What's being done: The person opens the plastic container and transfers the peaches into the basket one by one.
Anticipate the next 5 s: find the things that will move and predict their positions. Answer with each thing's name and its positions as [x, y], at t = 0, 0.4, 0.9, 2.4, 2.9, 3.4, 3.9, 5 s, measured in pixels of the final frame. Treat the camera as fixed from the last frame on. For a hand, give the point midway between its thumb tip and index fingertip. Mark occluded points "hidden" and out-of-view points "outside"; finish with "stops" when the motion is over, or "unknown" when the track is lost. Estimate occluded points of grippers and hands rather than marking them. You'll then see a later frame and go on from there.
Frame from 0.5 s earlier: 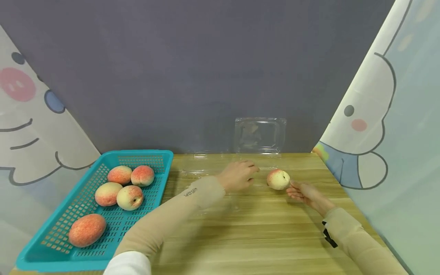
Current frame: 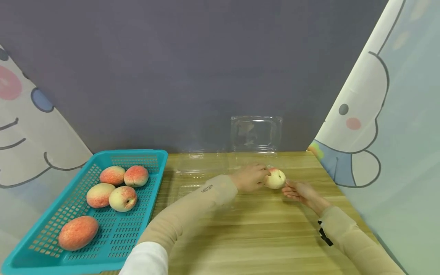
pale yellow peach with a pink blush: [275, 179] [277, 178] [277, 179] [265, 176] [267, 170] [258, 167] [240, 171] [160, 189]
left hand: [270, 182] [288, 179] [286, 181] [269, 182] [272, 175] [263, 170] [241, 175] [160, 193]

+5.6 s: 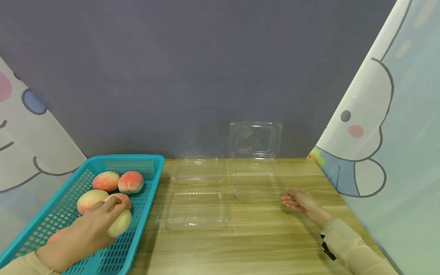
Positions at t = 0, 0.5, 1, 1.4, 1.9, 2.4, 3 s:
pale yellow peach with a pink blush: [118, 222] [105, 240] [105, 246] [106, 243] [109, 237] [110, 232] [110, 232]
left hand: [114, 228] [102, 245] [100, 256] [101, 256] [108, 246] [111, 242] [109, 241]

